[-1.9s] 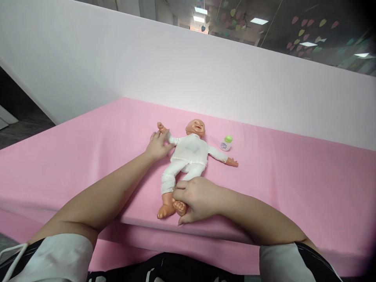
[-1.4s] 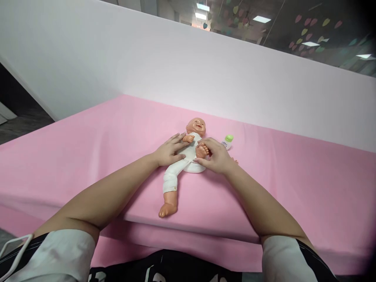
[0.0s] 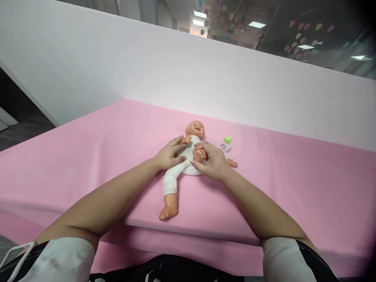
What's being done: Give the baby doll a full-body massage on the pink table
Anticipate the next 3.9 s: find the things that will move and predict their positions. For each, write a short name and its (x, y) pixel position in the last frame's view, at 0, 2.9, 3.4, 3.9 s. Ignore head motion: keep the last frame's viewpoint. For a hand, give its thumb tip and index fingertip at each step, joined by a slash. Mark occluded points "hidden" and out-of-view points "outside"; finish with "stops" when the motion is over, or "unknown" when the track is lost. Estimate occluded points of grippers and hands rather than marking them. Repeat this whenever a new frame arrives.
baby doll in white outfit: (190, 161) (186, 160) (183, 154) (195, 154)
right hand: (191, 163)/(195, 153) (203, 149)/(202, 140) (209, 148)/(209, 139) (215, 148)/(211, 147)

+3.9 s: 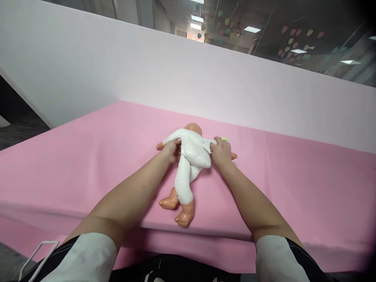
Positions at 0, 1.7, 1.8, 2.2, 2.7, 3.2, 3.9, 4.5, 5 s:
baby doll in white outfit: (192, 156) (191, 148) (190, 147) (192, 150) (191, 155) (191, 159) (191, 158) (192, 157) (191, 160)
left hand: (183, 140)/(185, 143) (186, 162)/(185, 142) (187, 157)/(183, 141) (192, 160)/(190, 156) (189, 154)/(193, 151) (189, 155)/(187, 158) (188, 155)/(191, 145) (191, 158)/(190, 144) (191, 151)/(189, 151)
right hand: (211, 149)/(207, 149) (194, 163)/(200, 142) (191, 161)/(198, 142) (195, 159)/(192, 155) (193, 159)/(193, 148) (192, 157)/(192, 158) (192, 158)/(192, 146) (192, 158)/(195, 146) (193, 153)/(196, 151)

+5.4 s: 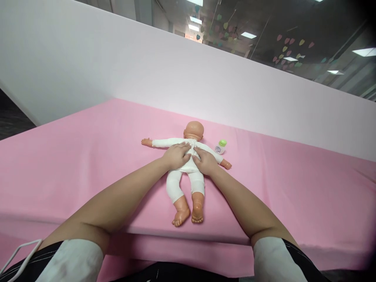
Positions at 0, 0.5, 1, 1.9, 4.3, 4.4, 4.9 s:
baby doll in white outfit: (190, 161) (190, 161) (189, 160) (187, 158) (264, 256) (267, 259) (273, 267)
left hand: (190, 154)/(191, 146) (189, 155)/(188, 143) (190, 156)/(187, 142) (183, 144)/(181, 148) (223, 260)/(239, 237) (221, 259)/(227, 245) (216, 275)/(228, 253)
right hand: (193, 156)/(193, 148) (191, 157)/(195, 144) (191, 157)/(194, 145) (196, 154)/(195, 148) (207, 201)/(186, 182) (181, 203)/(172, 192) (171, 206)/(169, 197)

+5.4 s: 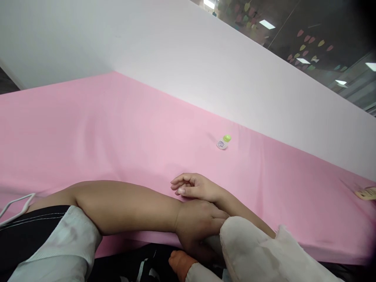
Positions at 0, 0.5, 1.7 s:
left hand: (215, 261)/(229, 240) (217, 261)/(230, 239) (216, 264)/(240, 229)

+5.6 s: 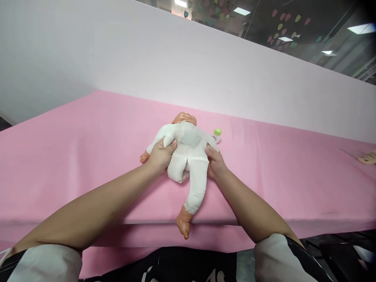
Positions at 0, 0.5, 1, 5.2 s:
left hand: (180, 140)/(178, 140) (176, 133)/(183, 138) (178, 140)/(176, 142) unknown
right hand: (204, 147)/(200, 142) (215, 141)/(192, 142) (199, 144)/(187, 147) (188, 155)/(197, 142)

